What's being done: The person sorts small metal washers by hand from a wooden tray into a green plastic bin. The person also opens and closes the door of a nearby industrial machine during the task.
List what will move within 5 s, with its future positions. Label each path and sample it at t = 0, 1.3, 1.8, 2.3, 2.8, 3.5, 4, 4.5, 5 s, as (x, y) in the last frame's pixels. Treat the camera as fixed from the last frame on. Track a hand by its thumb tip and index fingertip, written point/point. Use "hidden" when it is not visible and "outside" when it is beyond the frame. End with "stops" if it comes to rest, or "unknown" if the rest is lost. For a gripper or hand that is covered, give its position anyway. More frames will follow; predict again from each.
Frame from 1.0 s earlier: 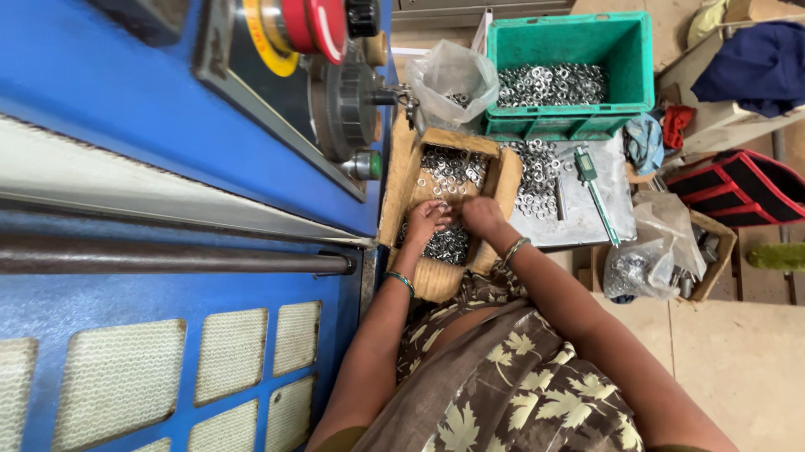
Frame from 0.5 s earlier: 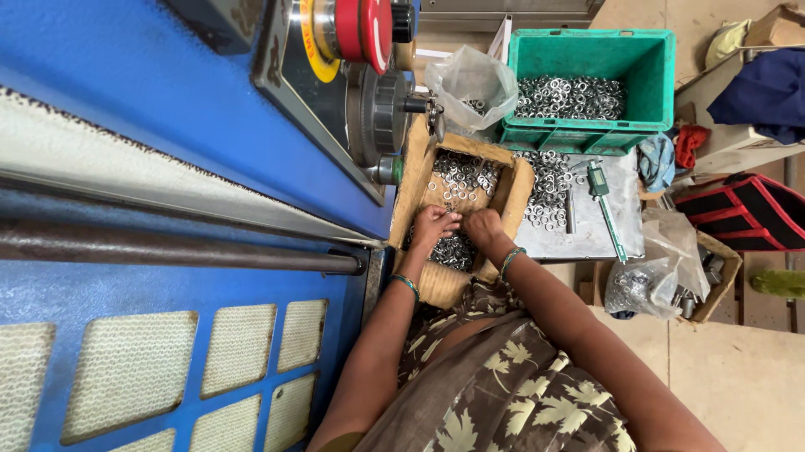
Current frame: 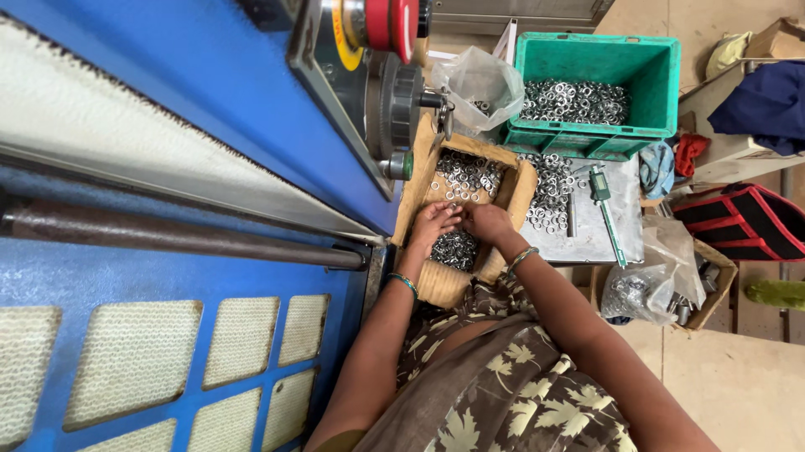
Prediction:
left hand: (450, 208)/(452, 204) (459, 212)/(462, 212) (463, 216)/(465, 217) (464, 216)/(467, 217) (464, 217)/(469, 217) (466, 213)/(470, 212) (464, 215)/(469, 214) stops
right hand: (462, 222)/(466, 212) (483, 210)/(481, 207) (471, 220)/(468, 214) (471, 223)/(469, 213) (472, 225)/(469, 214) (474, 213)/(473, 211) (473, 221)/(470, 210) stops

